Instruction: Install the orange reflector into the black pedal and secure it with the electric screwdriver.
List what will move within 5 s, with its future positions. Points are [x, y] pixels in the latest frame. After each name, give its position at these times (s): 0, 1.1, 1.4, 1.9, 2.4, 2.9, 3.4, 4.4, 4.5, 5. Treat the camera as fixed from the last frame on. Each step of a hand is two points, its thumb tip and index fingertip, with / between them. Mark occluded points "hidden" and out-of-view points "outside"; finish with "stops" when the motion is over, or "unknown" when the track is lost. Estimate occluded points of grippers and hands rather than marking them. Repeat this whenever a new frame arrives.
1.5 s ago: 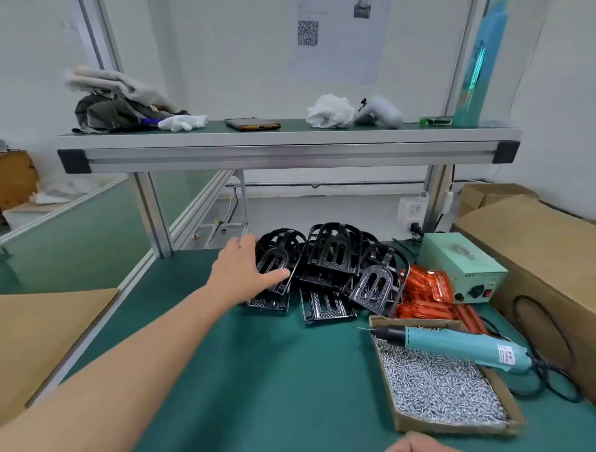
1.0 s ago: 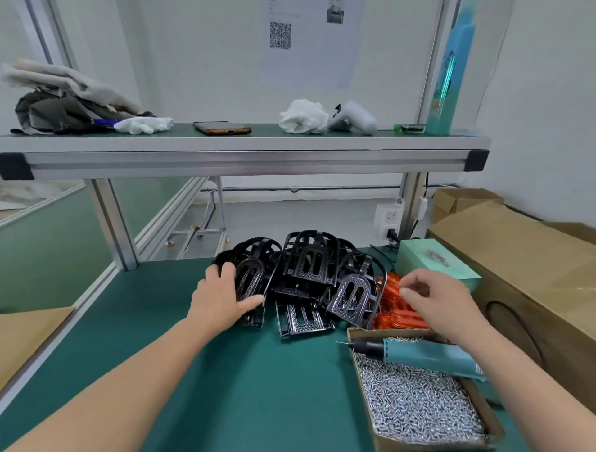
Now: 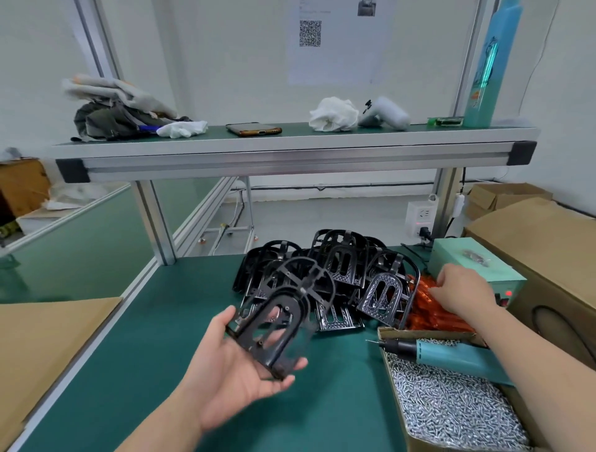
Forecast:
black pedal: [282, 317] [302, 405] [303, 415] [307, 419] [300, 438] [306, 445] [304, 451] [299, 445] stops
orange reflector: hidden [421, 266] [357, 306] [305, 360] [289, 392] [285, 410] [284, 417] [283, 419] [280, 424] [277, 435]
left hand: [245, 307]/[286, 317] [266, 395]/[271, 377] [261, 390]/[256, 362] [263, 384]/[264, 366] [256, 401]/[255, 384] [250, 432]/[260, 383] [271, 426]/[275, 384] [239, 435]/[265, 400] [236, 434]/[262, 399] [266, 431]/[281, 410]
right hand: [439, 286]/[441, 284] [440, 267]/[438, 266] [376, 306]/[373, 306] [329, 362]/[323, 363] [308, 381]/[299, 386] [302, 391]/[296, 396] [305, 399]/[302, 402] [300, 396]/[299, 407] [299, 399]/[298, 410] [292, 398]/[298, 408]

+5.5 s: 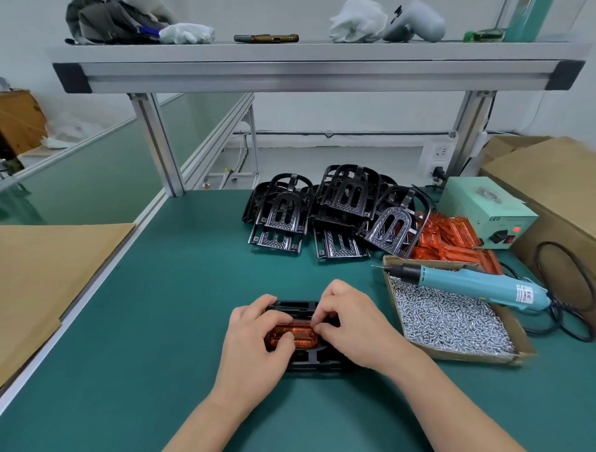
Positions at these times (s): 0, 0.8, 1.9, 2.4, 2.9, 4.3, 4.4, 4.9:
black pedal: [311, 343] [330, 340] [336, 349] stops
orange reflector: [292, 336] [312, 337] [322, 343] stops
teal electric screwdriver: [469, 284] [469, 284] [469, 284] [469, 284] [469, 284] [440, 250] [440, 251] [434, 255]
small silver screw: hidden hidden [353, 280] [351, 284] [328, 296] [341, 301] [341, 301] [340, 306]
left hand: [287, 333]/[295, 321] [294, 342]/[308, 323] [349, 287]/[353, 266] [345, 287]/[350, 282] [324, 298]/[326, 300] [334, 306]/[340, 304] stops
right hand: [315, 323]/[311, 328] [425, 302]/[424, 305] [354, 277]/[359, 287] [351, 282]/[349, 290] [458, 282]/[462, 284] [428, 213]/[427, 226] [426, 214]/[426, 228] [421, 219]/[424, 232]

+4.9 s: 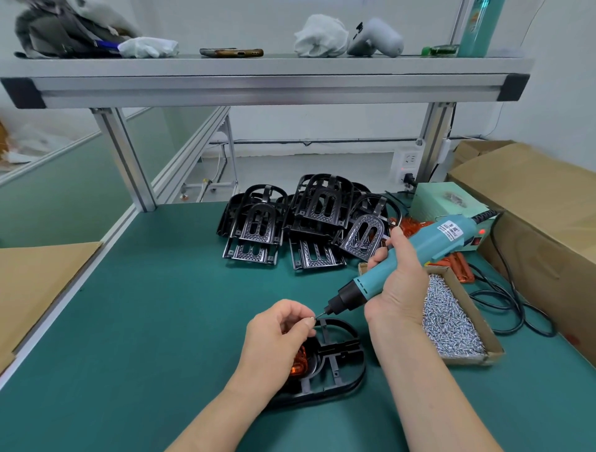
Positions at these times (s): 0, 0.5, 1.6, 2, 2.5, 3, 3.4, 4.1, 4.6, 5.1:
teal electric screwdriver: [404, 262] [403, 262] [374, 254] [349, 259] [341, 257] [338, 260] [336, 259] [421, 248] [435, 269] [428, 271]
small silver screw: [315, 319] [313, 320] [306, 347] hidden hidden hidden hidden hidden hidden hidden
left hand: [309, 320]/[315, 319] [309, 324]/[314, 317] [297, 394]/[287, 318] [301, 400]/[286, 320] stops
right hand: [389, 227]/[393, 240] [387, 228]/[390, 239] [344, 231]/[354, 246] [317, 240]/[326, 257] [308, 241]/[317, 259] [304, 248]/[314, 269] [303, 253]/[313, 275] [425, 211]/[410, 227] [462, 254]/[441, 262] [455, 258]/[435, 264]

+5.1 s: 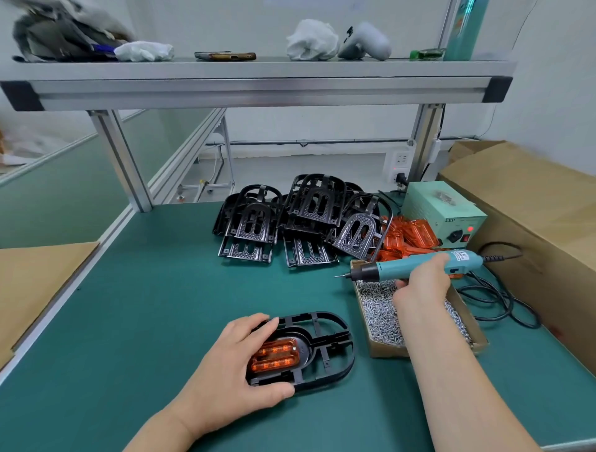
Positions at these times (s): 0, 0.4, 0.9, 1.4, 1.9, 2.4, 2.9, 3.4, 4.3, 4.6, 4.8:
small silver screw: hidden hidden hidden hidden hidden hidden hidden [380, 299] [299, 294] [281, 300] [258, 301]
left hand: [291, 390]/[280, 312] [291, 389]/[280, 314] [291, 391]/[281, 315] [292, 391]/[280, 315] [293, 390]/[280, 315] [295, 388]/[281, 314] [290, 378]/[280, 315] [286, 363]/[277, 314] [299, 299]/[306, 292] [282, 302]/[280, 301] [257, 305]/[258, 306]
right hand: [443, 253]/[425, 260] [416, 256]/[423, 258] [420, 275]/[418, 283] [388, 283]/[384, 281] [371, 308]/[367, 297] [371, 314]/[373, 319] [377, 307]/[375, 310] [381, 295]/[381, 308] [299, 280]/[301, 303] [311, 286]/[303, 294] [381, 281]/[376, 284]

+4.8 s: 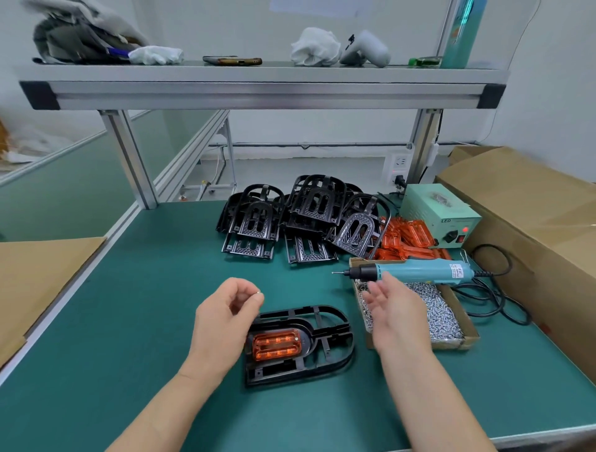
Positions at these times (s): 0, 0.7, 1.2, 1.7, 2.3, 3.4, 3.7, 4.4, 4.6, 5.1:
teal electric screwdriver: [412, 272] [413, 267] [369, 255] [331, 254] [327, 250] [328, 255] [323, 253] [325, 250] [322, 248] [289, 248]
small silver screw: [260, 293] [242, 312] [252, 319] [255, 327] [255, 326] [254, 327] [255, 327] [250, 327] [253, 331] hidden
left hand: [259, 297]/[260, 297] [239, 316]/[243, 318] [248, 323]/[252, 324] [251, 334]/[253, 335] [252, 332]/[252, 333] [252, 333]/[251, 334] [249, 334]/[249, 336] [252, 331]/[249, 326] [252, 337]/[243, 296] [277, 388]/[237, 287]
right hand: [378, 277]/[372, 279] [408, 249]/[405, 261] [352, 228]/[359, 236] [309, 233]/[318, 243] [305, 232]/[313, 241] [308, 234]/[315, 243] [302, 235]/[309, 245] [303, 233]/[312, 242] [298, 231]/[306, 239] [262, 237]/[273, 249]

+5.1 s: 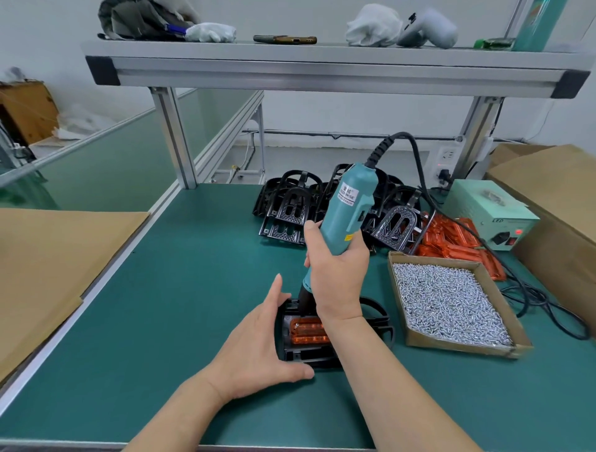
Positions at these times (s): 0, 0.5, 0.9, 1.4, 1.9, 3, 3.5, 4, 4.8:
teal electric screwdriver: [337, 235] [328, 235] [322, 235] [327, 235] [336, 239] [335, 242] [345, 249] [415, 213] [464, 283]
left hand: [314, 373]/[278, 270] [313, 370]/[277, 269] [313, 369]/[280, 268] [312, 369]/[282, 273] [313, 370]/[282, 273] [312, 367]/[286, 276] stops
right hand: [310, 222]/[319, 235] [301, 224]/[310, 234] [295, 226]/[306, 238] [298, 227]/[305, 235] [309, 228]/[316, 238] [307, 236]/[315, 249] [316, 236]/[323, 248] [400, 188]/[397, 199] [473, 267]/[459, 272]

